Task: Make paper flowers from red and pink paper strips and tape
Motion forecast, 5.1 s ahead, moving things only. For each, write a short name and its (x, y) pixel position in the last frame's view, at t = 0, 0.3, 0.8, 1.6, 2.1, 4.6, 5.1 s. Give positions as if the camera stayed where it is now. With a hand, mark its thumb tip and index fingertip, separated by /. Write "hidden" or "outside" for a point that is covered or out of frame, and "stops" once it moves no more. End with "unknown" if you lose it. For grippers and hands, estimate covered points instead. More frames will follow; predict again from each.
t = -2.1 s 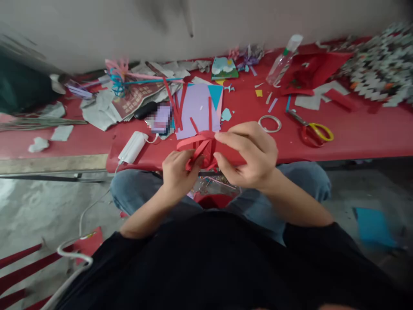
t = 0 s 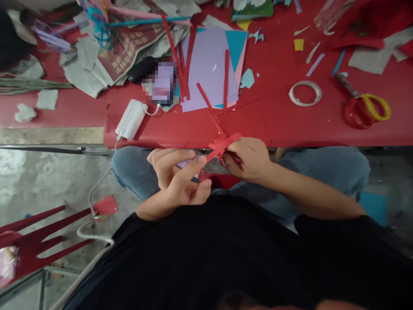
red paper strip flower: (221, 147) (224, 149) (223, 152) (224, 147) (227, 138) (255, 161) (255, 161)
left hand: (209, 183)/(201, 162) (222, 176)/(221, 155) (220, 179)/(221, 161) (227, 164)/(214, 158) (245, 196)/(244, 193) (235, 169)/(233, 161) (231, 167)/(228, 165)
right hand: (223, 155)/(222, 153) (224, 155)/(224, 155) (226, 160)/(224, 159) (228, 149)/(224, 151) (225, 136)/(229, 137) unknown

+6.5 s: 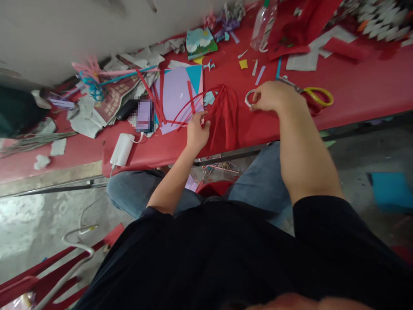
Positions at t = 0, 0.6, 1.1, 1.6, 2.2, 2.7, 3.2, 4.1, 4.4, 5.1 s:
red paper strip flower: (218, 110) (195, 115) stops
white tape roll: (254, 98) (212, 119) (207, 131) (201, 132) (202, 132) (208, 133) (253, 103) (221, 115) stops
small piece of white tape: hidden hidden hidden hidden hidden (175, 140) (180, 136) (192, 154) (191, 147) (197, 150)
left hand: (206, 123)/(208, 114) (189, 143)/(184, 129) (184, 150)/(184, 146) (186, 150)/(182, 138) (187, 151)/(190, 148) (172, 137)/(179, 142) (172, 145)/(182, 135) (194, 171)/(196, 156) (189, 171)/(190, 147) (196, 172)/(195, 150)
right hand: (252, 110)/(256, 103) (210, 133)/(211, 131) (197, 148)/(205, 150) (197, 148)/(203, 149) (198, 149)/(207, 152) (195, 148)/(206, 151) (235, 108)/(246, 112) (189, 154)/(192, 156) (193, 155)/(194, 154) (192, 159)/(208, 161)

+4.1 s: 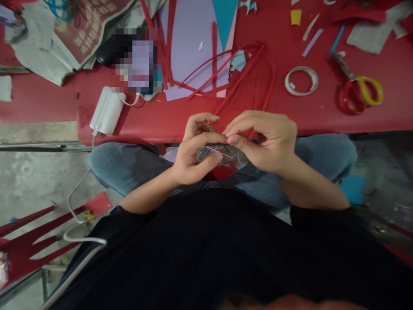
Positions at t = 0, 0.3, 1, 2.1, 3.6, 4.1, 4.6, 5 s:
small piece of white tape: (226, 138) (228, 127) (233, 134) (231, 134) (220, 143) (219, 141) (217, 145) (216, 143)
left hand: (222, 161)/(227, 141) (217, 162)/(224, 127) (224, 162)/(230, 133) (221, 164)/(227, 133) (183, 141)/(217, 120) (179, 138)/(210, 114) (180, 137)/(208, 113) (177, 137)/(207, 113)
right hand: (227, 138)/(228, 141) (230, 141)/(241, 140) (224, 145)/(243, 151) (228, 147)/(239, 155) (223, 143)/(224, 142) (218, 151)/(223, 140) (220, 146)/(219, 137) (218, 144)/(221, 143)

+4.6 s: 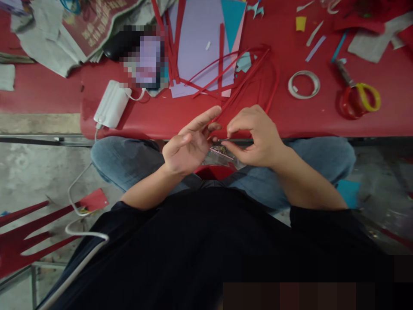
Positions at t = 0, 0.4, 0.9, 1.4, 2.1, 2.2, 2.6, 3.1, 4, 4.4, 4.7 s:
small piece of white tape: (222, 141) (221, 140) (224, 129) (232, 119) (237, 125) (238, 126) (234, 132) (232, 126) (231, 126) (234, 124) (249, 110)
left hand: (189, 131)/(216, 110) (186, 130)/(214, 109) (183, 131)/(216, 110) (189, 140)/(227, 119) (205, 155)/(231, 125) (209, 158)/(232, 126) (220, 164)/(228, 133) (212, 152)/(227, 129) (206, 144)/(229, 126) (214, 137)/(229, 128) (219, 128)/(225, 125)
right hand: (225, 143)/(225, 134) (223, 141)/(226, 140) (226, 132)/(228, 128) (232, 132)/(227, 124) (238, 124)/(238, 130) (239, 125)/(241, 131) (230, 131)/(240, 131) (235, 125)/(231, 126) (236, 124)/(237, 132) (238, 126)/(237, 127) (243, 108)/(252, 116)

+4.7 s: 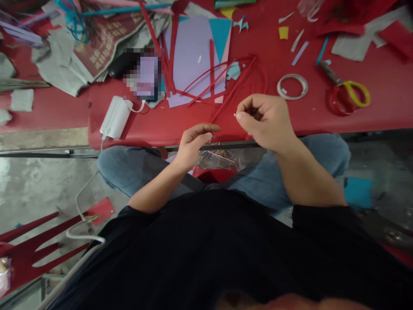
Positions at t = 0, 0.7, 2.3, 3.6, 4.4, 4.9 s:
red paper strip flower: (235, 84) (243, 83) (206, 146) (207, 159) (210, 163) (209, 152)
small piece of white tape: (235, 115) (337, 27) (227, 132) (226, 147) (231, 144) (224, 130)
left hand: (211, 132)/(217, 129) (238, 73)/(237, 73) (205, 160)/(207, 146) (209, 155)/(215, 148) (212, 157)/(218, 147) (211, 152)/(213, 144)
right hand: (228, 113)/(239, 119) (348, 13)/(327, 40) (233, 142)/(222, 137) (237, 147)/(234, 155) (234, 148)/(234, 152) (234, 135)/(226, 135)

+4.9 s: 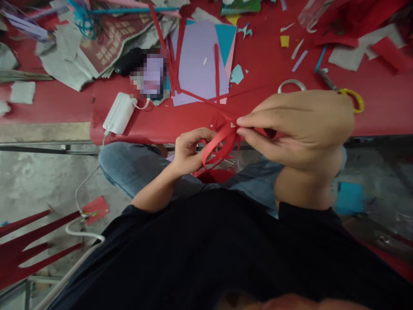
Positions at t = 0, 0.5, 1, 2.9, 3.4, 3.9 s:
red paper strip flower: (221, 144) (216, 138) (201, 139) hidden hidden (197, 146)
long red paper strip: (203, 101) (203, 101) (212, 105) (241, 120) (284, 95) (270, 140)
small piece of white tape: (233, 125) (214, 126) (193, 129) hidden hidden (218, 136)
left hand: (217, 148)/(219, 140) (208, 154)/(205, 140) (197, 145)/(199, 146) unknown
right hand: (242, 131)/(235, 130) (302, 77)/(280, 78) (245, 116)/(237, 109) (259, 118)/(255, 119) (320, 74)/(333, 62) (279, 119)/(297, 70)

